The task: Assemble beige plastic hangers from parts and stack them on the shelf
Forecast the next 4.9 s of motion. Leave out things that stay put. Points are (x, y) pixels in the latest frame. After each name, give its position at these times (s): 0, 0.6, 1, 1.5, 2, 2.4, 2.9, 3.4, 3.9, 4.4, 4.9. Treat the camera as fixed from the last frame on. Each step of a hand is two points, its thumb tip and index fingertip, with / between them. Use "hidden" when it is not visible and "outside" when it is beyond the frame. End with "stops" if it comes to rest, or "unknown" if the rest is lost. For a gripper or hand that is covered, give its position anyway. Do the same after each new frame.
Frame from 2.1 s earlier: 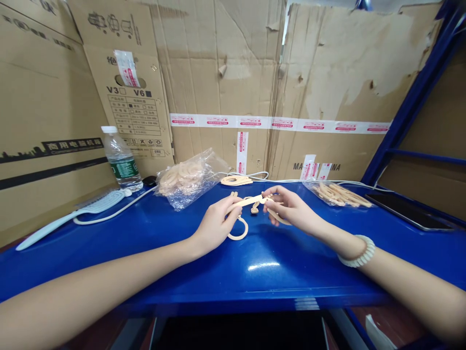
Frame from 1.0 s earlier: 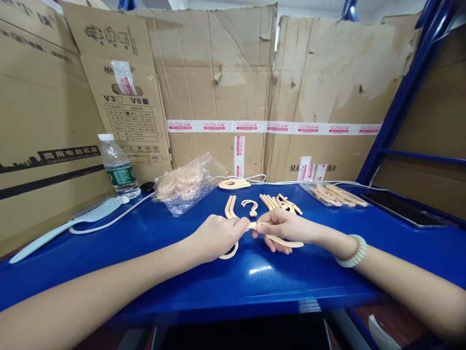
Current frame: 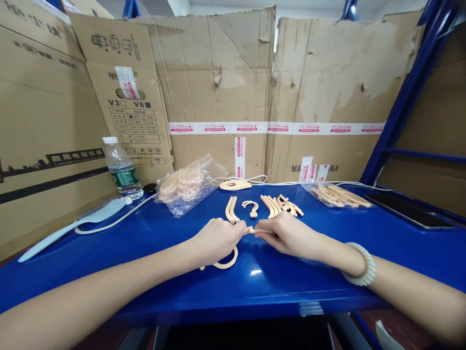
beige plastic hanger body: (229, 251) (225, 242) (232, 236) (238, 229) (244, 218) (237, 223) (231, 215) stops
left hand: (240, 230)/(236, 234) (243, 208)/(241, 218) (236, 202)/(233, 212) (231, 202)/(230, 208) (248, 225)/(254, 216) (251, 235)/(250, 236) (248, 232)/(248, 238) (222, 215)/(228, 219) (227, 218)/(234, 218) (231, 220)/(237, 216) (234, 220)/(238, 213)
right hand: (253, 237)/(267, 246) (282, 192)/(279, 195) (293, 203)/(283, 207) (251, 252)/(245, 239) (255, 239)/(261, 232) (253, 248)/(260, 234) (256, 219)/(262, 219) (255, 217)/(252, 215) (256, 214)/(253, 213) (261, 209)/(254, 210) (275, 194)/(269, 193)

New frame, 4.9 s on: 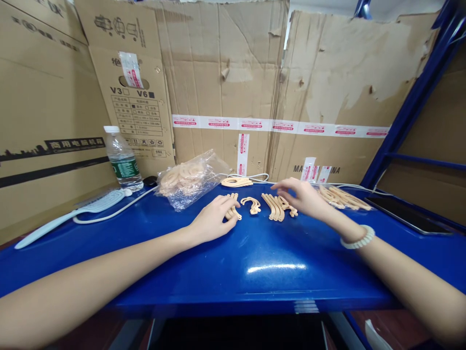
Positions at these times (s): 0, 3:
beige plastic hanger body: (231, 210) (222, 198)
left hand: (236, 216)/(240, 209) (237, 182)/(235, 176)

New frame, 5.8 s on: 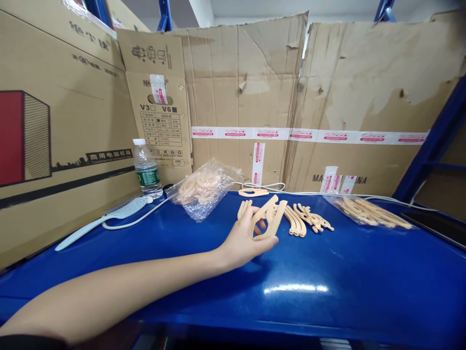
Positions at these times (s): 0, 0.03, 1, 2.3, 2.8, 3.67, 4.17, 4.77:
beige folding hanger: (265, 220) (265, 220) (273, 228) (253, 258) (256, 257) (257, 239) (262, 242) (262, 237)
left hand: (276, 239)/(266, 220) (276, 238)/(266, 220) (269, 226)/(267, 225) (282, 245)/(274, 242) (279, 238)/(269, 253) (264, 216)/(269, 217) (263, 221)/(273, 212) (272, 220)/(274, 226)

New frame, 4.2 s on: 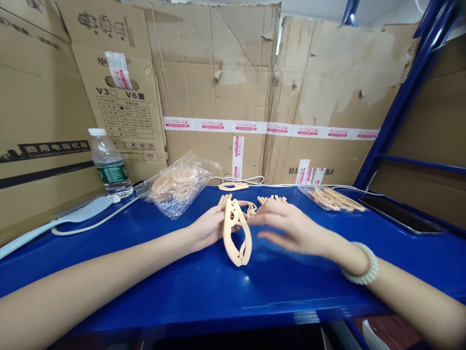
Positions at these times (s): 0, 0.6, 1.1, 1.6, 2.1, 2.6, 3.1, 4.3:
beige folding hanger: (237, 233) (237, 228) (232, 219) (235, 216) (236, 216) (240, 215) (242, 218) (239, 229)
curved beige hanger strip: hidden (270, 208) (280, 207) (268, 203) (261, 206) stops
left hand: (238, 213)/(248, 204) (245, 211)/(248, 217) (235, 202)/(236, 216) (238, 212)/(236, 212) (239, 218)/(237, 212) (244, 214)/(243, 214) (246, 216)/(248, 208) (241, 225)/(248, 220)
right hand: (262, 231)/(250, 223) (254, 239)/(249, 241) (264, 228)/(260, 237) (270, 207)/(266, 209) (264, 217)/(259, 220) (262, 220)/(259, 218) (257, 231)/(252, 232) (255, 224)/(255, 234)

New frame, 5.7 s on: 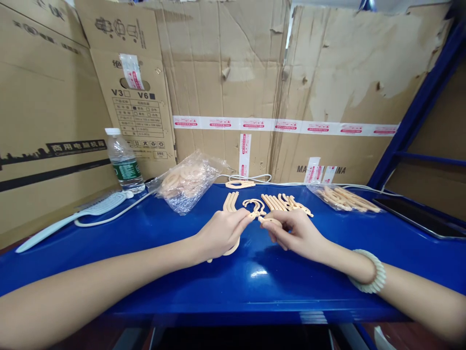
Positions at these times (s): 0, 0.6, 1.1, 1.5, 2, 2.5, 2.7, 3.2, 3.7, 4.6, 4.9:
beige folding hanger: (236, 233) (234, 228) (238, 226) (243, 228) (244, 222) (246, 222) (246, 227) (244, 230) (234, 204) (229, 210) (229, 210)
left hand: (251, 218)/(250, 228) (244, 202)/(241, 206) (241, 201)/(238, 205) (247, 203)/(240, 206) (241, 200)/(229, 191) (259, 235)/(256, 234) (255, 237)/(252, 240) (250, 236)/(253, 244) (235, 216)/(242, 222) (225, 220)/(232, 219) (235, 222)/(242, 211)
right hand: (264, 225)/(269, 236) (294, 187)/(288, 189) (310, 197)/(294, 202) (264, 245)/(251, 234) (259, 247)/(260, 239) (261, 243)/(266, 236) (260, 247)/(267, 241) (258, 253)/(261, 248) (265, 222)/(264, 219) (267, 213)/(261, 209) (261, 214)/(256, 212)

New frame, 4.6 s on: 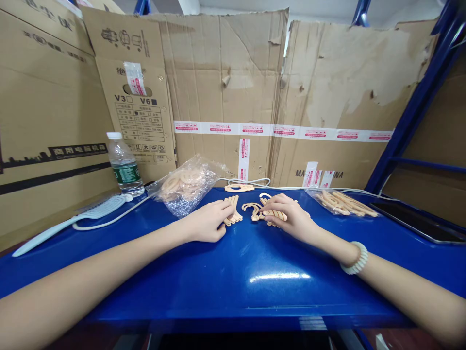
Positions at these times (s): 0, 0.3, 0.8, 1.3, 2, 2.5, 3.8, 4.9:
beige folding hanger: (228, 214) (228, 213) (228, 208) (225, 204) stops
beige folding hanger: (239, 188) (239, 188) (239, 188) (239, 188) (239, 188) (239, 188) (238, 187) (251, 180)
left hand: (223, 224)/(231, 223) (234, 226)/(240, 215) (239, 222)/(246, 216) (238, 222)/(245, 217) (237, 220)/(243, 215) (239, 222)/(242, 210) (232, 233)/(247, 240) (238, 227)/(252, 219)
right hand: (265, 217)/(260, 212) (259, 218)/(255, 215) (265, 215)/(260, 208) (301, 230)/(283, 213) (300, 220)/(290, 208) (279, 243)/(266, 214) (249, 189)/(248, 186) (259, 177)/(260, 173)

